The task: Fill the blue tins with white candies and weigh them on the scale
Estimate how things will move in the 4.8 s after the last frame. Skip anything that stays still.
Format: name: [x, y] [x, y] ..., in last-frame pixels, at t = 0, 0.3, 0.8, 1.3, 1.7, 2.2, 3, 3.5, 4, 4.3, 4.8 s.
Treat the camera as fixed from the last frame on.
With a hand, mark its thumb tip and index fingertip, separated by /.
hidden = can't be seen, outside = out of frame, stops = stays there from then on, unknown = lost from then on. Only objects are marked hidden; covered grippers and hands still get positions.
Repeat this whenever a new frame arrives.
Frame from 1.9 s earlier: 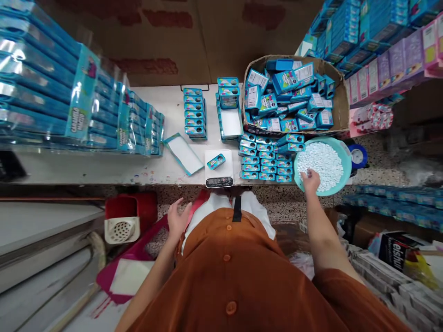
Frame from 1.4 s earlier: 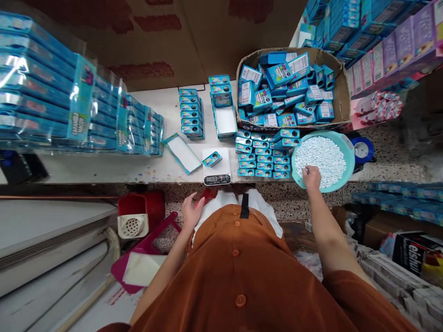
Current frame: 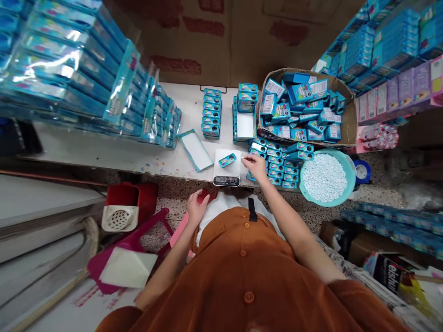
blue candy tin: [227, 160] [227, 160] [227, 160] [227, 160] [227, 160] [227, 160] [226, 161] [236, 121] [247, 103] [251, 106] [250, 110]
left hand: [208, 196]/[203, 191] [199, 200]/[194, 196] [194, 201]/[189, 197] [192, 201]/[189, 197] [192, 198]/[188, 194] [199, 192]/[196, 187] [226, 165]/[221, 152] [238, 127]/[237, 114] [250, 111]/[253, 96] [249, 111]/[259, 94] [249, 110]/[261, 100]
right hand: [243, 159]/[243, 159] [231, 157]/[232, 158] [232, 157]/[230, 157] [232, 153]/[230, 154] [263, 159]/[261, 161] [281, 178]/[278, 178] [292, 198]/[288, 195] [267, 174]/[264, 170] [243, 144]/[244, 138] stops

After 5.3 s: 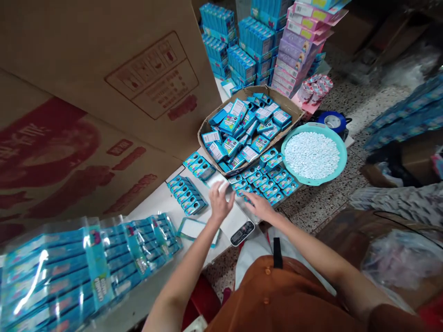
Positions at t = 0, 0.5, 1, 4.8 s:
blue candy tin: hidden [261, 208] [264, 210] [227, 220]
left hand: [233, 193]/[228, 183] [264, 217]/[261, 211] [265, 221]/[262, 212] unknown
right hand: [247, 203]/[243, 193] [304, 196]/[300, 189] [315, 186]/[310, 180] [314, 150]/[314, 155]

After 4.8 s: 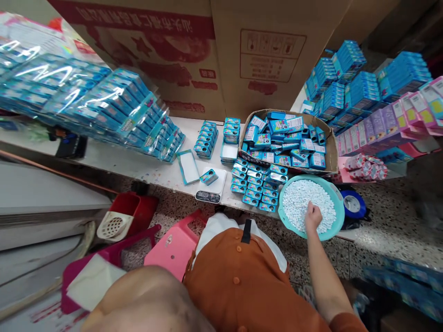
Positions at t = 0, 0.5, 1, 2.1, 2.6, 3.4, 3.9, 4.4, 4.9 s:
blue candy tin: [208, 177] [208, 177] [208, 177] [208, 177] [208, 177] [208, 177] [208, 177] [209, 178] [220, 147]
right hand: [312, 203]/[308, 208] [326, 203]/[318, 210] [248, 177]/[249, 180] [221, 160]/[210, 164] [219, 160]/[208, 165] [262, 186]/[254, 188] [293, 202]/[298, 207] [293, 206]/[298, 206] [279, 203]/[285, 199]

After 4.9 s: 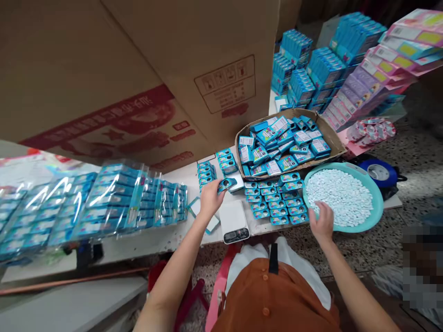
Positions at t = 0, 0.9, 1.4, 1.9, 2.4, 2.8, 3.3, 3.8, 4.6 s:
blue candy tin: [226, 184] [230, 170] stops
blue candy tin: [293, 185] [293, 185] [290, 190] [256, 216] [229, 216] [228, 216] [228, 216] [228, 216] [287, 216]
left hand: [225, 191]/[223, 181] [256, 183]/[254, 169] [294, 198]/[298, 191] [258, 225]/[253, 215] [230, 221]/[227, 212] [226, 235]/[214, 223] [225, 263]/[216, 254] [222, 249]/[212, 242] [289, 223]/[284, 212]
right hand: [310, 210]/[314, 203] [311, 223]/[312, 216] [344, 232]/[344, 225] [342, 221]/[340, 215] [336, 233]/[336, 226] [327, 241]/[329, 234] [315, 238]/[317, 230] [315, 242]/[317, 234] [358, 228]/[356, 222]

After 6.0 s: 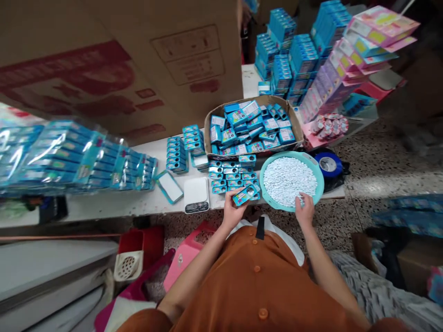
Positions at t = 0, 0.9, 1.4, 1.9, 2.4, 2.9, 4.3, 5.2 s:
blue candy tin: [244, 196] [272, 179] [270, 181] [210, 192] [183, 197] [186, 191] [186, 192] [266, 176]
left hand: [249, 201]/[241, 192] [274, 186]/[276, 176] [272, 186]/[268, 178] [213, 197]/[207, 191] [183, 202]/[179, 195] [185, 201]/[175, 188] [185, 199]/[180, 190] [265, 181]/[268, 173]
right hand: [297, 198]/[298, 194] [303, 205]/[303, 201] [304, 204]/[304, 200] [294, 197]/[297, 193] [266, 205]/[272, 198] [261, 215]/[270, 210] [257, 216]/[265, 211] [299, 208]/[301, 204]

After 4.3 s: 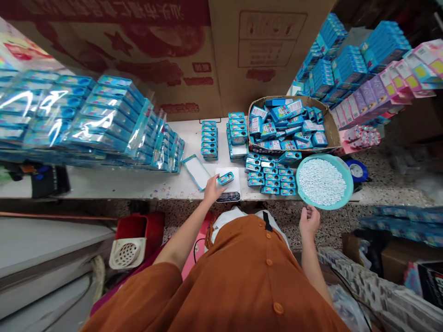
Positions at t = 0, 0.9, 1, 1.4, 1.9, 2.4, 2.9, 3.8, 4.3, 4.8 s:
blue candy tin: [225, 179] [319, 174] [320, 174] [323, 177] [296, 179] [228, 184] [224, 177] stops
left hand: [225, 187]/[220, 176] [320, 177]/[323, 171] [320, 178]/[323, 171] [325, 180]/[326, 173] [299, 185]/[291, 176] [231, 188]/[225, 183] [225, 183]/[220, 174] [214, 194]/[207, 185] [217, 188]/[211, 179] [221, 190]/[213, 180]
right hand: [305, 209]/[308, 206] [339, 205]/[338, 202] [341, 207]/[340, 204] [343, 205]/[341, 203] [337, 204]/[336, 201] [321, 196]/[322, 192] [311, 199]/[313, 196] [303, 199]/[306, 196] [304, 203]/[307, 200] [309, 186]/[308, 183]

